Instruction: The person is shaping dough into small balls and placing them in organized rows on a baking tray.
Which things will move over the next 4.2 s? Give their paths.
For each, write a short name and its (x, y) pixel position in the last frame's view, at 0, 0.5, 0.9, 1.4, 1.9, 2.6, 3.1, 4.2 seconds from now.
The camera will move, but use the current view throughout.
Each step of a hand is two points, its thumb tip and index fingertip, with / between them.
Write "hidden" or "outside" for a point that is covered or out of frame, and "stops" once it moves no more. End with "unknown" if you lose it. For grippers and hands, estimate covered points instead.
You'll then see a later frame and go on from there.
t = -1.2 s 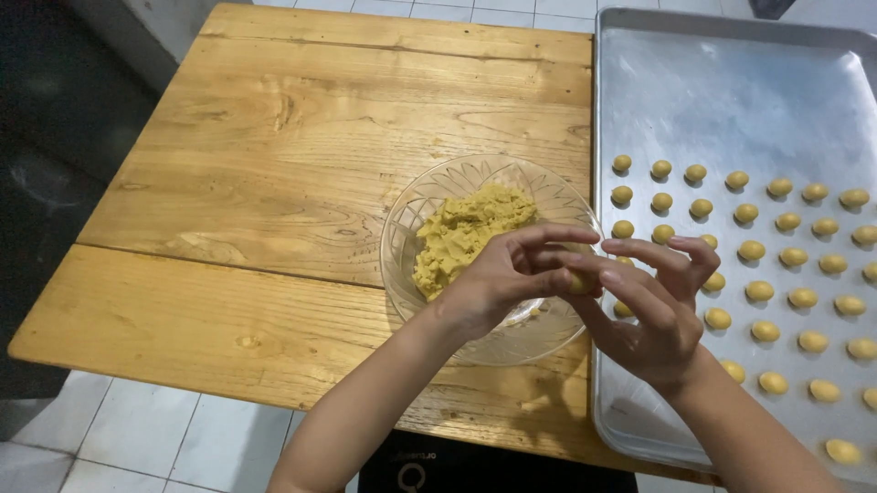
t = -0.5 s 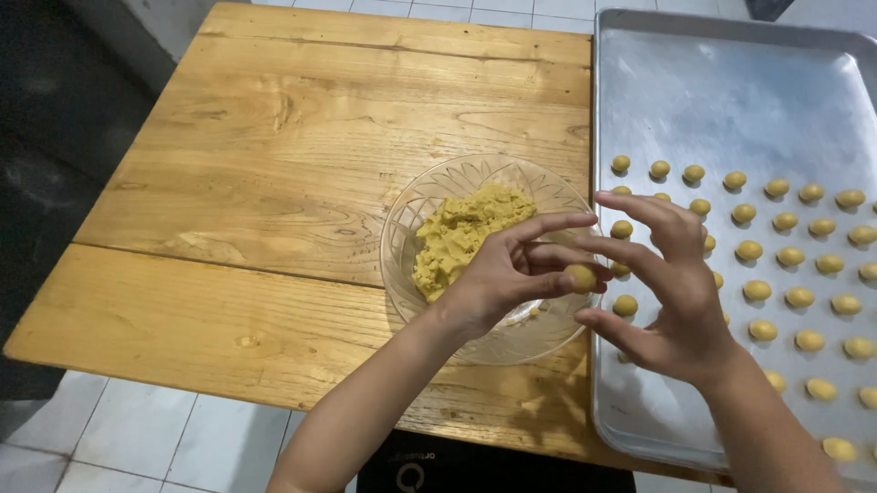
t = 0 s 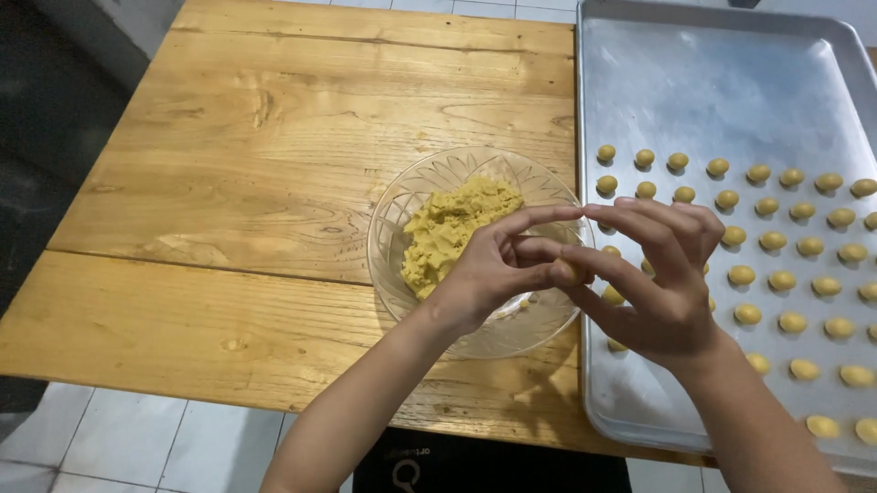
yellow dough ball: (570, 271) (571, 268) (583, 279) (672, 377) (671, 399) stops
translucent plastic spoon: hidden hidden hidden hidden hidden (486, 282) hidden (453, 280)
left hand: (568, 273)/(580, 212) (569, 273)/(586, 213) (584, 287)/(597, 224) (590, 307)/(599, 231) (593, 305)/(602, 237) (521, 235)/(541, 199) (466, 277)/(472, 295) (402, 345)/(433, 288)
right hand: (552, 260)/(563, 249) (586, 300)/(588, 231) (581, 296)/(573, 264) (674, 394)/(668, 375) (671, 423)/(663, 395) (686, 419)/(665, 396) (617, 382)/(587, 323) (566, 311)/(551, 263)

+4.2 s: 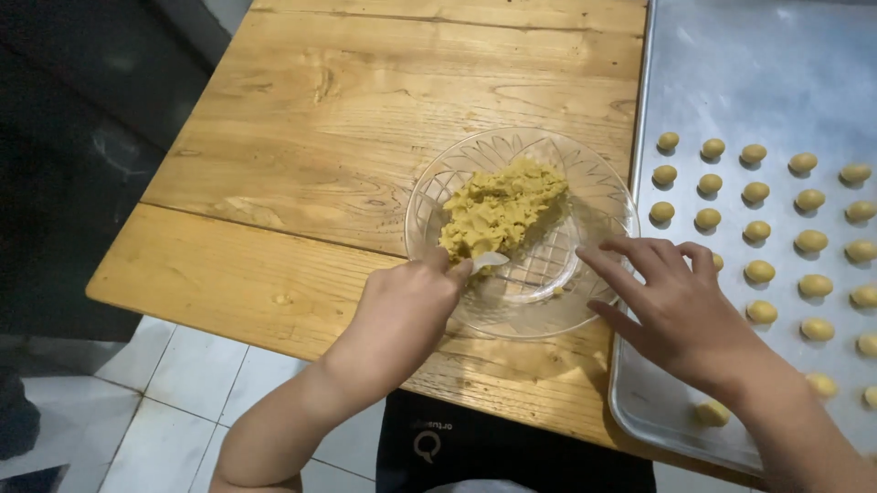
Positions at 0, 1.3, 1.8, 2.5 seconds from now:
translucent plastic spoon: (484, 262) (473, 279) (489, 300) (556, 260)
small rough lump of dough: hidden hidden (517, 303) (604, 251)
left hand: (428, 319)/(462, 267) (418, 316)/(438, 327) (480, 313)/(482, 311) (523, 263)/(557, 250)
right hand: (598, 303)/(585, 253) (600, 302)/(587, 263) (601, 301)/(585, 265) (616, 252)/(587, 221)

